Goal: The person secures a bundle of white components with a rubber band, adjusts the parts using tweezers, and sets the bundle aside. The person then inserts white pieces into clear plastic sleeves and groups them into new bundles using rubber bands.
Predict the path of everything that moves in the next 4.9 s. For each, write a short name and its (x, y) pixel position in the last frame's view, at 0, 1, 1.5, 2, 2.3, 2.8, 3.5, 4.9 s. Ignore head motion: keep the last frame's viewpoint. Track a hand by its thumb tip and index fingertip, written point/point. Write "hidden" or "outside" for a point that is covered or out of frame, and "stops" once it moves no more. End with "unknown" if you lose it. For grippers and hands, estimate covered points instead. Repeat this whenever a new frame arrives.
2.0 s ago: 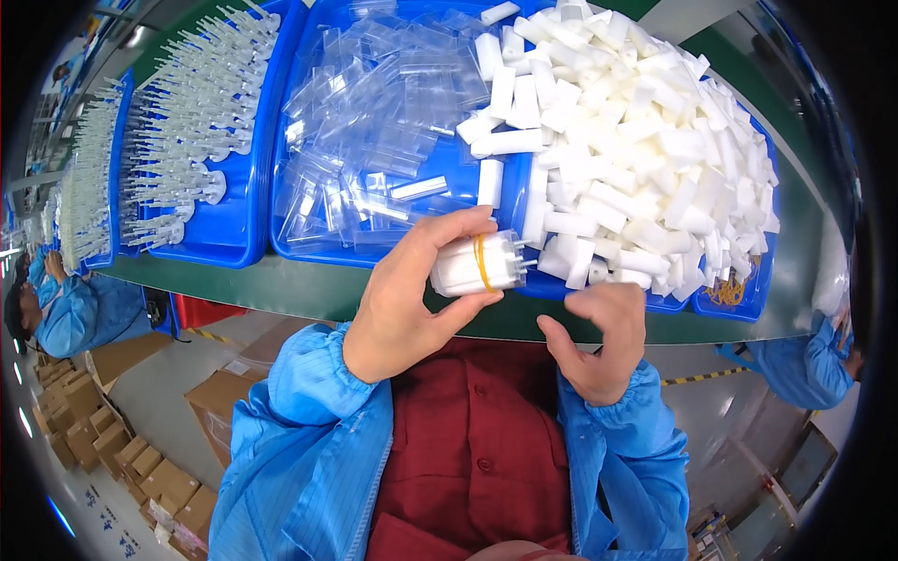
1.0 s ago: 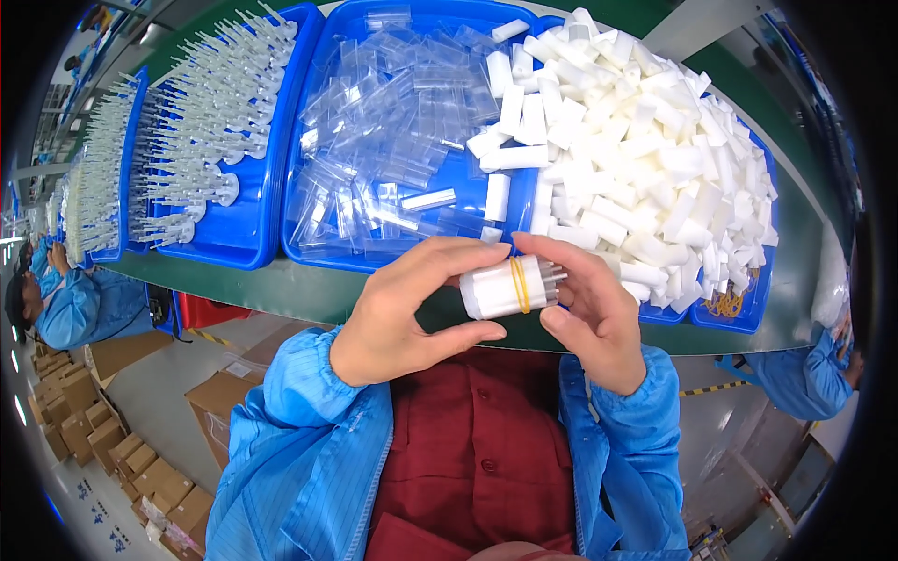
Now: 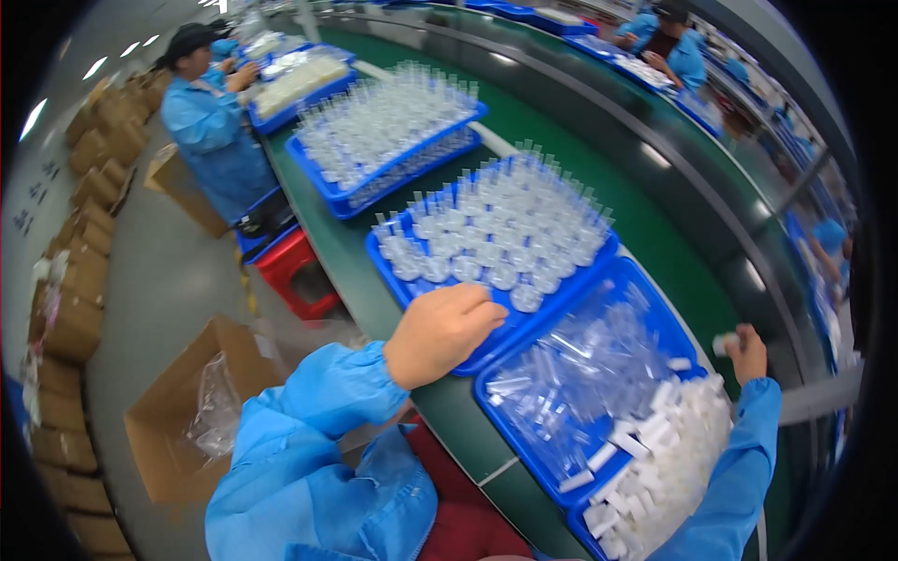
white component bundle with yellow rubber band: (725, 344) (688, 250) stops
white plastic pronged holder: hidden (549, 381) (551, 401) (552, 416) (554, 418) hidden hidden (571, 457)
white foam piece: hidden hidden hidden hidden hidden hidden (796, 477) (575, 475)
left hand: (490, 323)/(498, 312) (528, 414)/(549, 402) (536, 437)/(554, 427) (530, 447)/(558, 439) (536, 452)/(564, 443) (523, 441)/(550, 438) (531, 442)/(549, 439) (541, 473)/(563, 470)
right hand: (733, 343)/(741, 326) (670, 428)/(675, 404) (663, 379)/(669, 349) (643, 347)/(641, 326) (618, 305)/(616, 291) (664, 363)/(664, 351) (790, 474)/(801, 459) (600, 480)/(598, 465)

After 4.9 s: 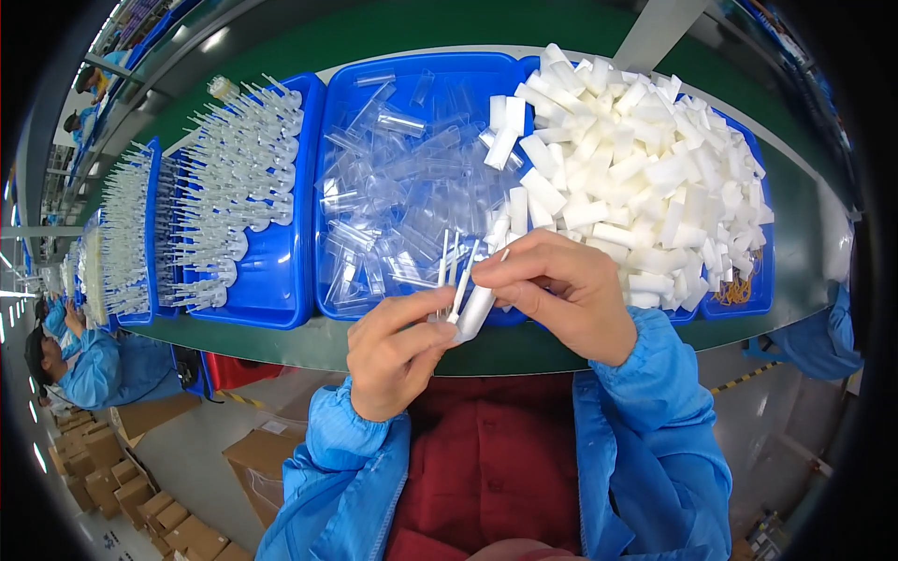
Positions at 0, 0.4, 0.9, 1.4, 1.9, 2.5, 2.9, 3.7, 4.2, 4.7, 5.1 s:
white plastic pronged holder: (457, 292) (443, 284) (435, 281) (427, 275) (450, 292) (517, 331) (517, 324) (461, 291) (477, 307) (494, 312) (475, 294)
white foam piece: (476, 309) (460, 287) (452, 282) (445, 275) (470, 297) (535, 343) (534, 339) hidden hidden hidden hidden
white foam piece: hidden hidden hidden hidden hidden (550, 250) (537, 297) hidden hidden hidden hidden
white foam piece: hidden hidden hidden hidden hidden hidden hidden hidden (530, 226) (521, 266) (488, 296)
left hand: (456, 331)/(449, 320) (445, 324)/(438, 313) (443, 317)/(430, 307) (440, 310)/(424, 302) (454, 333)/(446, 324) (507, 378)/(511, 361) (500, 368)/(510, 353) (462, 332)/(452, 318) (461, 360)/(473, 340) (480, 368)/(495, 347) (461, 345)/(473, 323)
right hand: (508, 288)/(484, 278) (536, 293)/(517, 279) (523, 318)/(516, 307) (533, 320)/(512, 298) (555, 279)/(527, 242) (563, 235)/(551, 217) (548, 277)/(550, 258) (530, 265)/(533, 243) (530, 242)/(520, 193) (529, 252)/(529, 225) (504, 286)/(496, 263)

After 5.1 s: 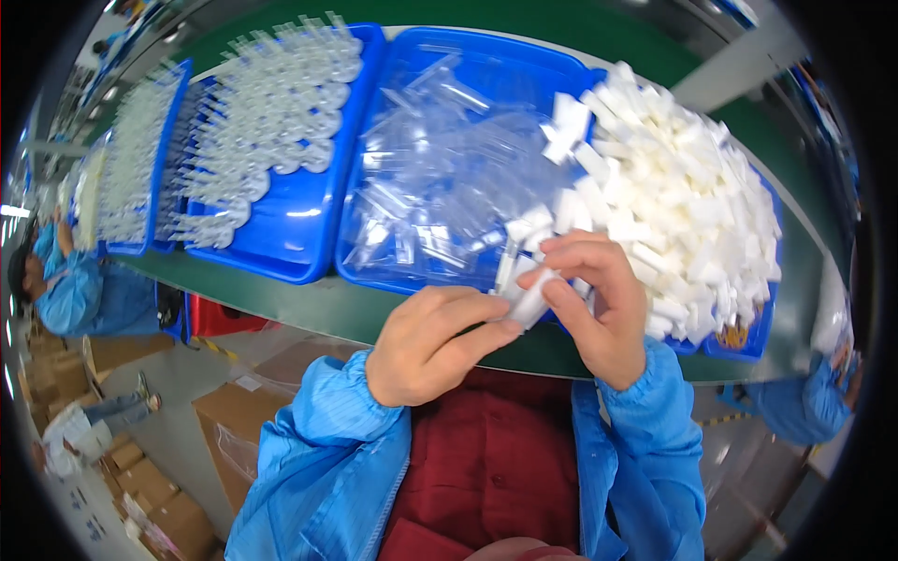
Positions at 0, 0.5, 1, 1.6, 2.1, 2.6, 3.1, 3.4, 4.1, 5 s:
white plastic pronged holder: (521, 292) (549, 297) (555, 292) (557, 299) (561, 301) (565, 307) (508, 260) (500, 262) (546, 302) (539, 285)
white foam piece: hidden hidden hidden hidden hidden hidden hidden hidden (607, 233) (551, 297)
left hand: (491, 339)/(515, 321) (510, 338)/(513, 315) (520, 351)/(527, 331) (520, 358)/(530, 337) (527, 358)/(539, 336) (531, 358)/(547, 339) (482, 311)/(511, 295) (483, 307)/(511, 295) (507, 355)/(544, 345) (508, 331)/(534, 313)
right hand: (550, 291)/(549, 267) (588, 285)/(575, 259) (587, 278)/(575, 249) (585, 281)/(575, 256) (591, 289)/(583, 266) (597, 292)/(589, 270) (638, 242)/(651, 208) (599, 224)/(603, 184) (628, 237)/(606, 197) (557, 277)/(568, 263)

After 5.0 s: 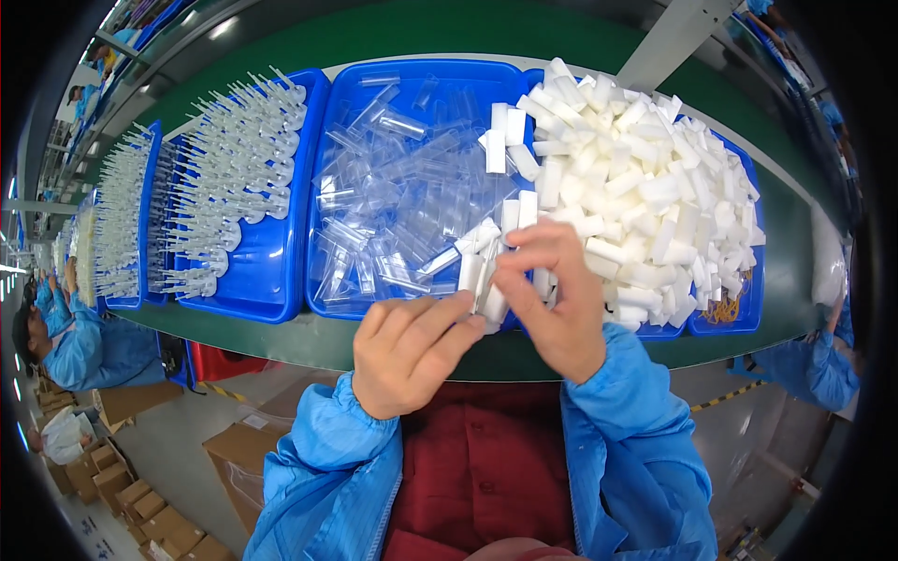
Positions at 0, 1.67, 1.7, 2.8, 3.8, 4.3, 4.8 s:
white plastic pronged holder: (484, 288) (502, 305) (501, 308) (483, 308) (619, 329) (608, 393) (570, 377)
left hand: (465, 337)/(483, 316) (477, 358)/(502, 343) (478, 359)/(503, 345) (464, 346)/(470, 331) (616, 385)/(621, 273) (610, 420)/(622, 369) (576, 410)/(592, 382)
right hand: (501, 277)/(509, 261) (540, 227)/(534, 201) (542, 228)/(536, 202) (498, 311)/(503, 300) (754, 389)/(758, 380) (701, 345)/(685, 339) (703, 341)/(689, 334)

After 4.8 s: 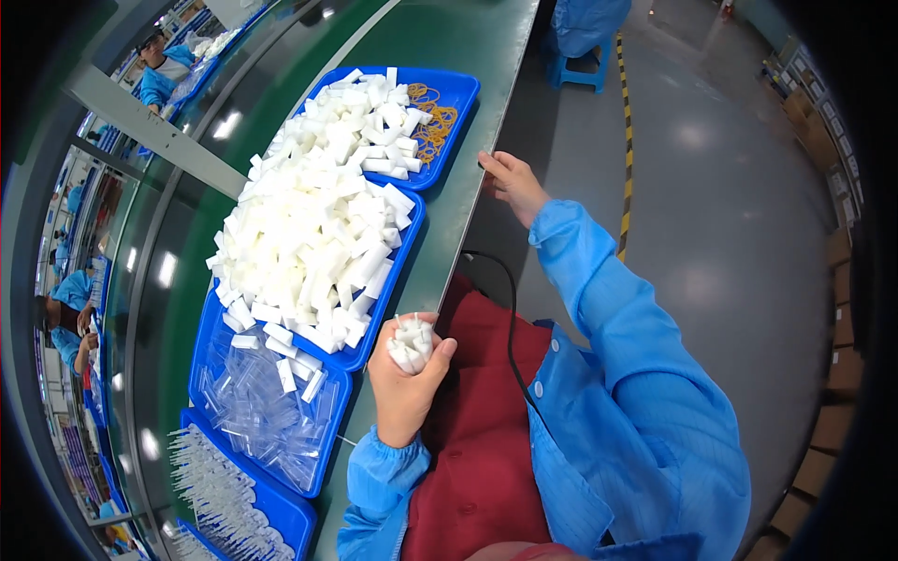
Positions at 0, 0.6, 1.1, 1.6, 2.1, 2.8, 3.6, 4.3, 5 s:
white plastic pronged holder: (411, 344) (441, 318) (468, 261) (453, 270) hidden hidden (447, 322) (321, 379) (325, 395)
white foam piece: (468, 254) (468, 254) (468, 254) (468, 254) (468, 254) (494, 226) (387, 190) hidden hidden
left hand: (454, 343)/(431, 319) (468, 314)/(453, 301) (468, 247)/(472, 226) (441, 264)/(431, 254) (422, 253)/(411, 251) (442, 244)/(430, 240) (472, 319)/(443, 303) (353, 389)/(282, 371) (354, 421)/(309, 409)
right hand: (479, 153)/(477, 166) (480, 152)/(473, 162) (518, 230)/(517, 232) (471, 268)/(468, 264) (455, 284)/(454, 276) (493, 227)/(500, 225) (394, 194)/(389, 176) (332, 385)/(297, 345) (340, 393)/(329, 379)

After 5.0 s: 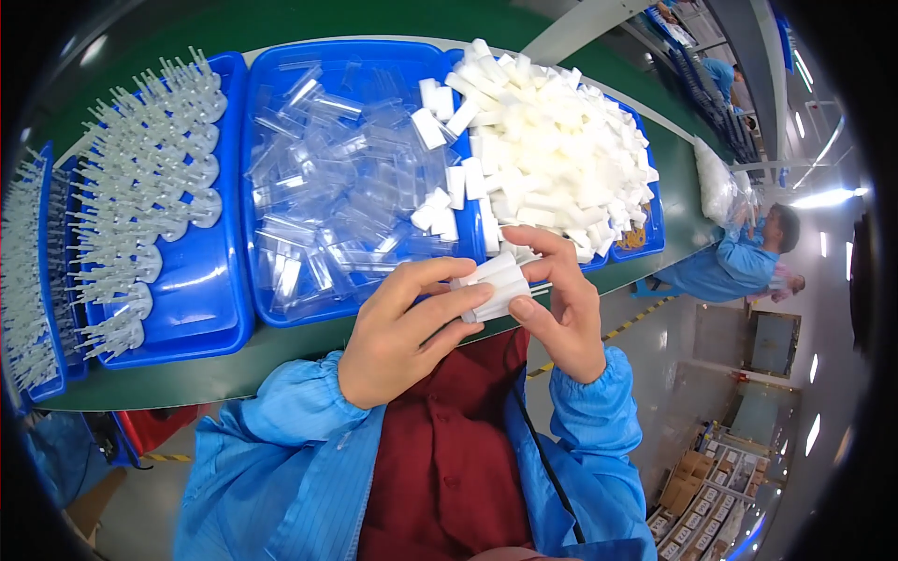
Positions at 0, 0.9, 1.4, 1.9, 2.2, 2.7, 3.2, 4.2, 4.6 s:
white plastic pronged holder: (494, 286) (462, 288) (454, 305) (452, 312) (472, 318) (544, 313) (484, 305) (456, 292) (455, 286)
black cable: (507, 358) (507, 358) (525, 328) (554, 364) (550, 341) hidden hidden hidden hidden
left hand: (472, 326)/(486, 284) (455, 331)/(430, 286) (450, 343)/(426, 299) (450, 351)/(429, 306) (471, 355)/(453, 315) (530, 342)/(547, 320) (474, 334)/(481, 308) (455, 326)/(447, 304) (457, 318)/(453, 296)
right hand: (511, 302)/(515, 282) (535, 311)/(519, 308) (583, 285)/(590, 277) (549, 356)/(551, 345) (571, 326)/(569, 320) (596, 309)/(604, 284) (515, 310)/(510, 291) (473, 251)/(465, 229) (477, 243)/(463, 212)

